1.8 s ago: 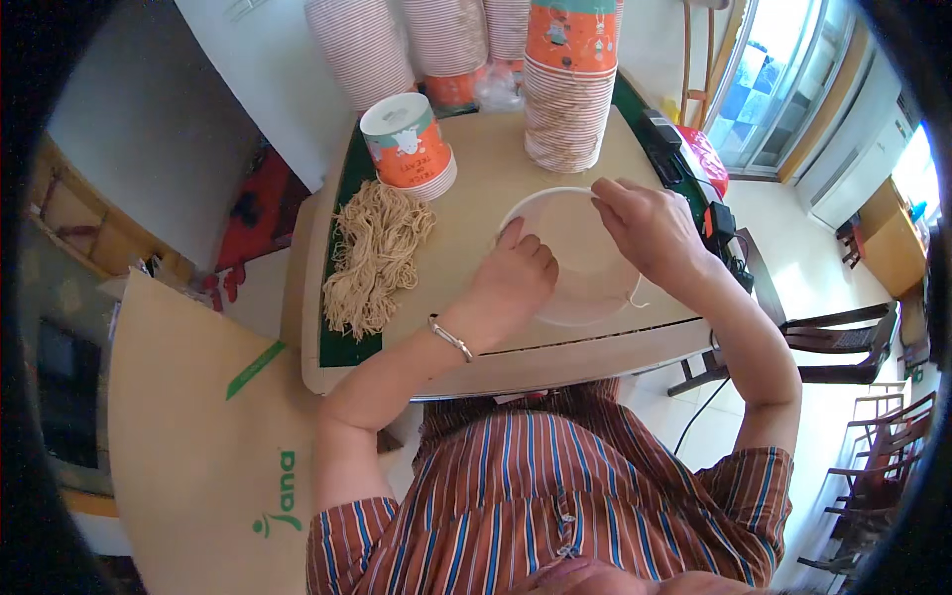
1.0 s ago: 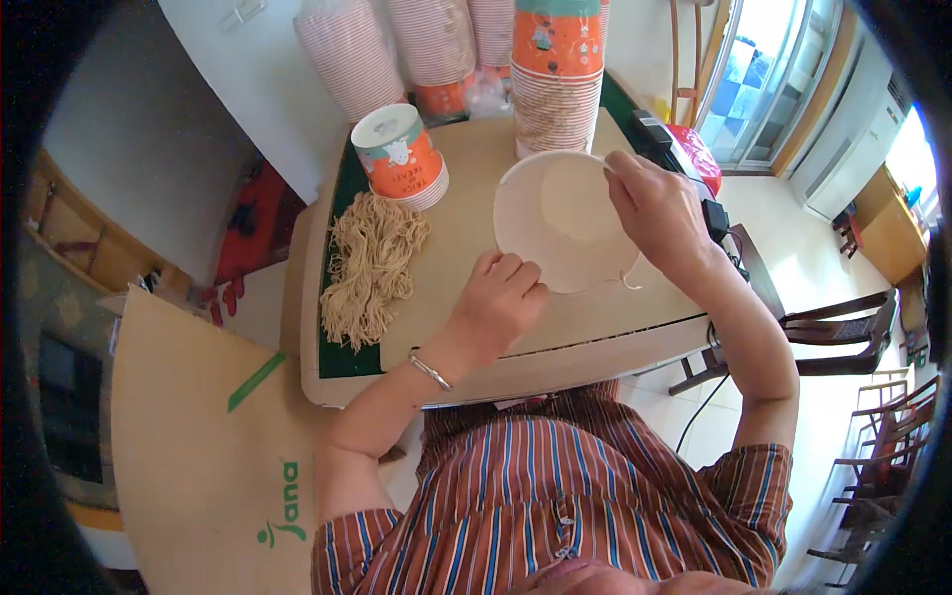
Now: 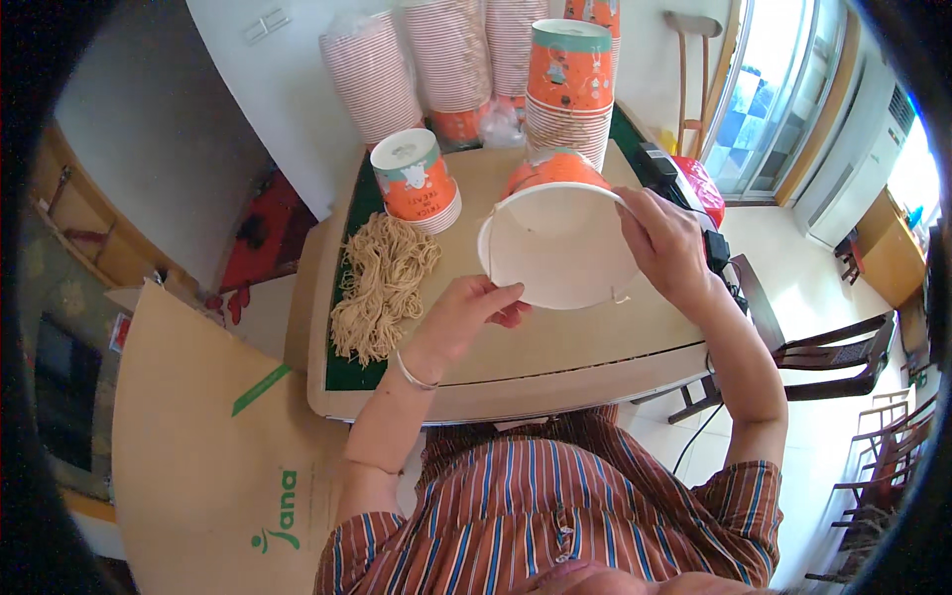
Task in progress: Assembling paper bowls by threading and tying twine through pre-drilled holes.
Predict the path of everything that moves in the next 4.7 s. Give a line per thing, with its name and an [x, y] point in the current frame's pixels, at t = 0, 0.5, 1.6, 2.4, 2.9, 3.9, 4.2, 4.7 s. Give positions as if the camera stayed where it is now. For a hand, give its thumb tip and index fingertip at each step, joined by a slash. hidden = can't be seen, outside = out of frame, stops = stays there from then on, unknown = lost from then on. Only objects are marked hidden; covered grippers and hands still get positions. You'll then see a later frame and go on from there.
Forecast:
orange paper bowl with twine handle: [561, 231] [546, 173] [596, 21] [601, 68] [598, 8] [569, 1] [542, 9] [561, 10]
left hand: [516, 288]/[526, 295] [498, 233]/[503, 217] [540, 68]/[547, 68] [529, 110]/[527, 61] [531, 45]/[538, 7] [502, 24]/[493, 20] [491, 46]/[517, 39] [499, 53]/[503, 57]
right hand: [623, 211]/[621, 195] [622, 251]/[614, 202] [634, 109]/[633, 108] [657, 122]/[638, 118] [647, 40]/[635, 40] [622, 32]/[615, 33] [609, 25]/[588, 20] [631, 23]/[618, 17]

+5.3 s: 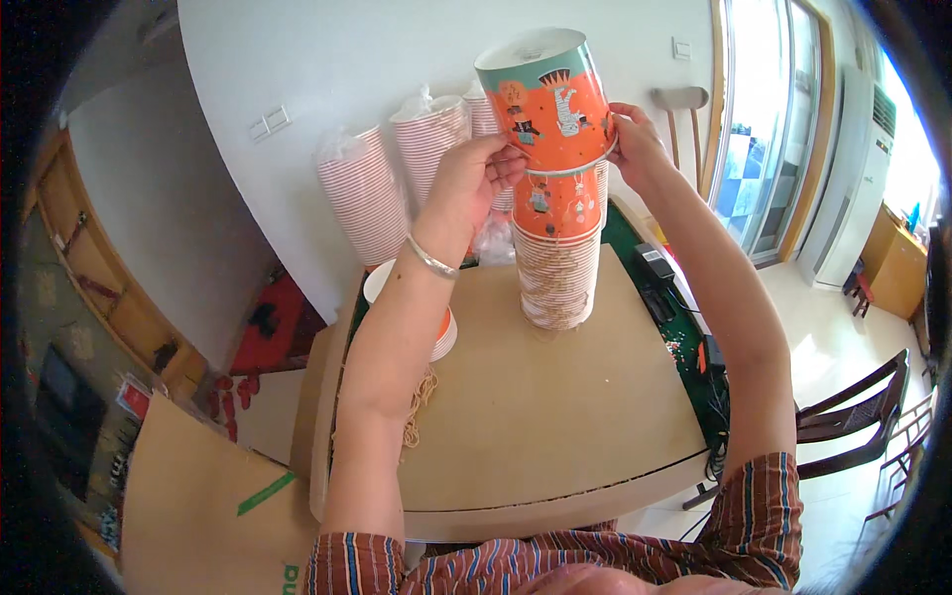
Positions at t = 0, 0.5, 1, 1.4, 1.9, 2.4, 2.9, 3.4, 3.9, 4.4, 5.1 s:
orange paper bowl with twine handle: [547, 103] [538, 110] [540, 124] [547, 137] [550, 152] [552, 162] [555, 174] stops
left hand: [499, 137]/[510, 140] [491, 133]/[499, 135] [505, 137]/[507, 145] [513, 146]/[511, 157] [503, 159]/[491, 149] [514, 166]/[522, 156] [514, 177]/[524, 171] [512, 206]/[508, 195] [532, 238]/[534, 248] [519, 238]/[523, 251] [516, 249]/[520, 254]
right hand: [607, 114]/[606, 106] [593, 118]/[584, 111] [598, 135]/[587, 136] [599, 157]/[588, 153] [601, 181]/[590, 178] [598, 194]/[591, 190] [593, 210]/[597, 204] [597, 215]/[599, 208] [598, 233]/[602, 214] [599, 248]/[602, 221] [574, 316]/[576, 289]

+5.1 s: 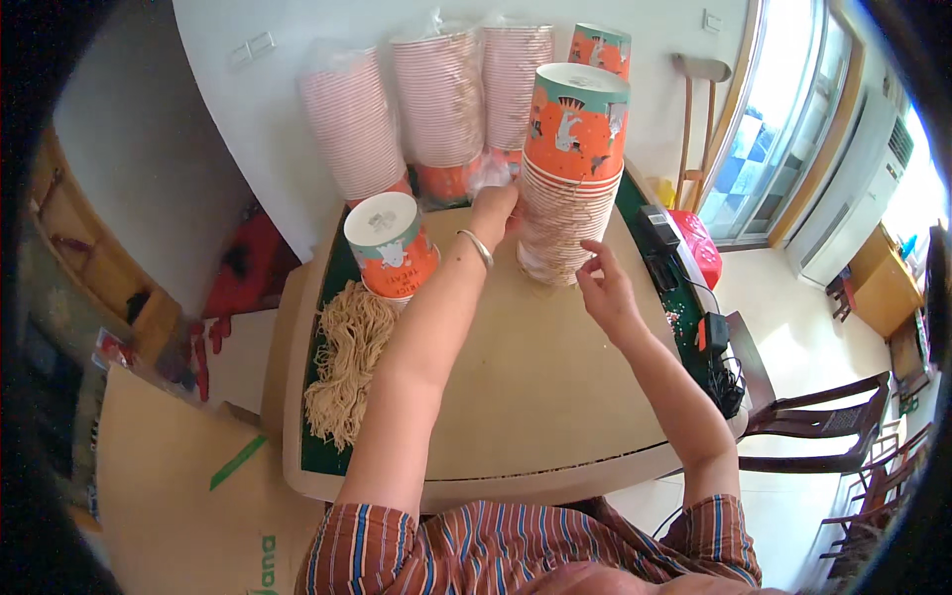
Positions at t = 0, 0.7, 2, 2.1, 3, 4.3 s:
left hand: [518, 193]/[522, 198] [504, 369]/[503, 374] [529, 215]/[526, 197] [531, 207]/[528, 188] [534, 202]/[530, 194] [423, 230]/[379, 192]
right hand: [580, 274]/[584, 245] [563, 381]/[561, 371] [567, 382]/[566, 377] [568, 384]/[565, 379] [567, 387]/[565, 380] [552, 370]/[548, 357]

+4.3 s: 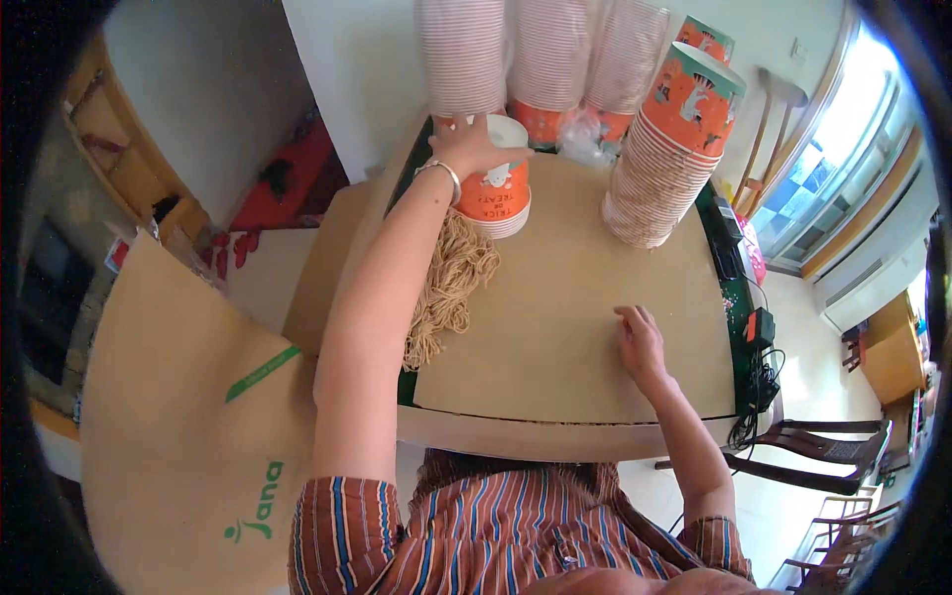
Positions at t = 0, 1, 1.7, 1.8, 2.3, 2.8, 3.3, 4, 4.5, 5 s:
orange paper bowl: [492, 170] [504, 166] [521, 155] [519, 155] [545, 152] [553, 149] [544, 100] [537, 124] [462, 81] [547, 205]
orange paper bowl: hidden hidden hidden hidden hidden hidden hidden [539, 188] [554, 146] [604, 109]
orange paper bowl: hidden hidden hidden hidden hidden hidden hidden [520, 203] [551, 225] [633, 193]
short stack of orange paper bowls: [501, 226] [501, 226] [521, 216] [520, 217] [551, 223] [559, 222] [513, 160] stops
left hand: [527, 159]/[481, 114] [518, 156]/[491, 114] [515, 136]/[479, 93] [513, 138]/[479, 95] [513, 131]/[494, 104] [513, 126]/[487, 90] [442, 69]/[411, 43] [459, 94]/[426, 65] [338, 57]/[335, 52] [360, 201]/[392, 180]
right hand: [621, 326]/[619, 313] [524, 256]/[525, 220] [528, 251]/[534, 217] [527, 258]/[528, 223] [553, 219]/[541, 215] [546, 214]/[533, 206] [538, 201]/[545, 198] [540, 184]/[521, 171] [606, 184]/[583, 172] [675, 151]/[653, 135]

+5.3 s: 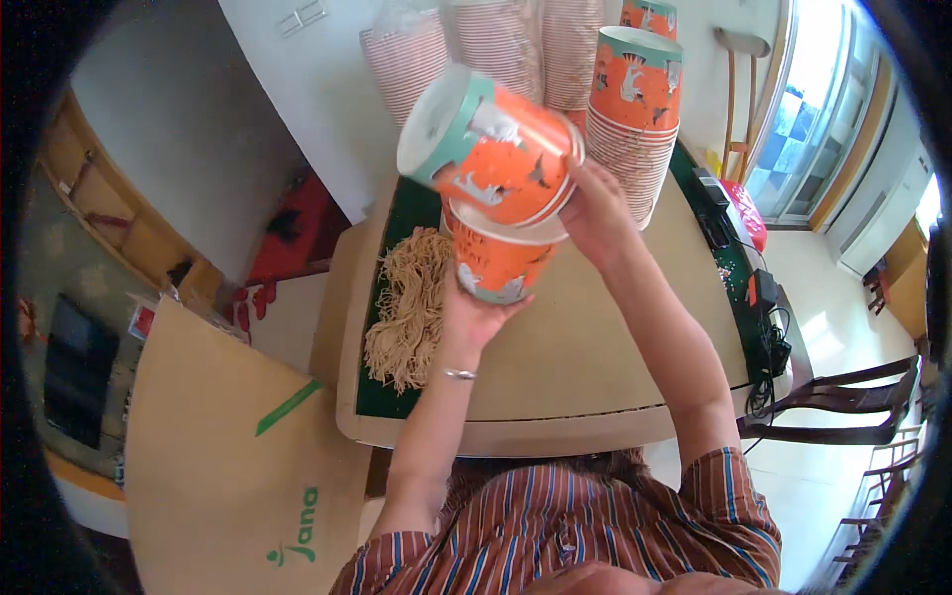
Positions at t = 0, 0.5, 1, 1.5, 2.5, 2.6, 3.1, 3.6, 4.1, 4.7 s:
orange paper bowl: [503, 256] [520, 255] [541, 169] stops
orange paper bowl: [488, 146] [473, 178] [483, 164] [503, 299] [528, 273] [527, 270] [496, 232] [503, 234] stops
orange paper bowl: [558, 204] [535, 222] [564, 204] [543, 245] [647, 272] [648, 275] [601, 305] stops
left hand: [455, 258]/[495, 244] [486, 252]/[508, 250] [435, 252]/[445, 250] [485, 348]/[459, 266] [541, 319]/[488, 248] [541, 316]/[490, 247] [491, 275]/[454, 238] [374, 334]/[372, 324] [393, 343]/[391, 339] [415, 374]/[410, 368]
right hand: [574, 158]/[549, 151] [540, 181]/[523, 177] [568, 162]/[547, 155] [551, 295]/[555, 306] [685, 261]/[702, 285] [684, 270]/[702, 292] [602, 361]/[613, 354] [591, 368]/[597, 353] [509, 432]/[507, 422] [494, 435]/[493, 426]

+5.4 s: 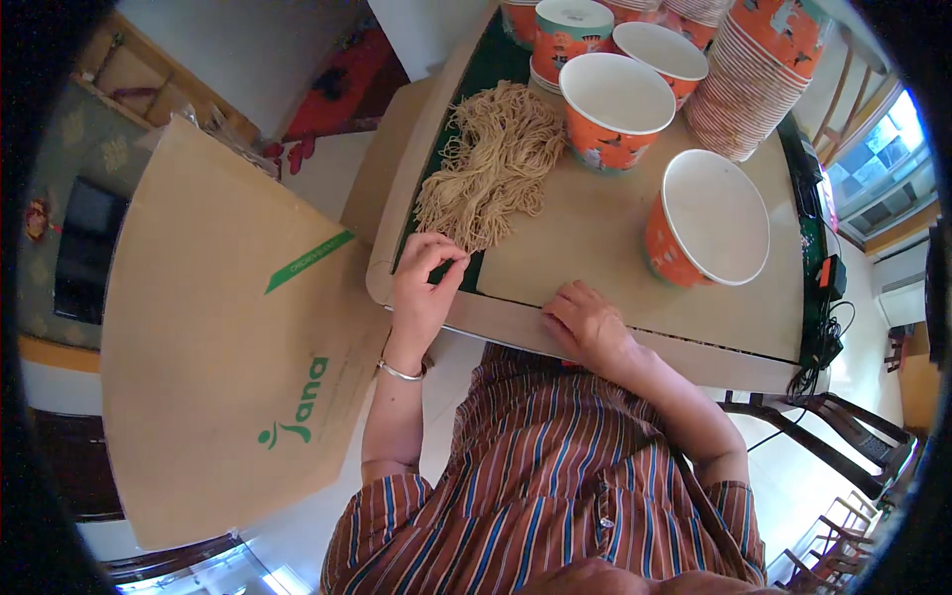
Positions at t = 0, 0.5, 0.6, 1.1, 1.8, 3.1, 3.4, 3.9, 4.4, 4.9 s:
orange paper bowl: [708, 219] [708, 219] [708, 219] [708, 219] [708, 219] [705, 228] [700, 225] [702, 224] [681, 224] [692, 225]
strand of twine: [474, 251] [495, 307] [496, 308] [543, 305] [635, 341] [708, 298] [710, 293] [717, 292] [715, 286] [734, 271]
left hand: [463, 263]/[458, 256] [493, 345]/[490, 336] [497, 347]/[495, 340] [538, 312]/[538, 306] [612, 279]/[626, 263] [712, 281]/[718, 271] [713, 283]/[712, 279] [723, 287]/[715, 279] [719, 270]/[712, 264] [737, 248]/[735, 244]
right hand: [550, 324]/[553, 314] [515, 310]/[500, 301] [508, 326]/[490, 318] [550, 321]/[546, 314] [641, 350]/[640, 351] [713, 302]/[711, 308] [710, 300]/[710, 304] [712, 297]/[710, 302] [715, 296]/[714, 294] [732, 292]/[735, 274]

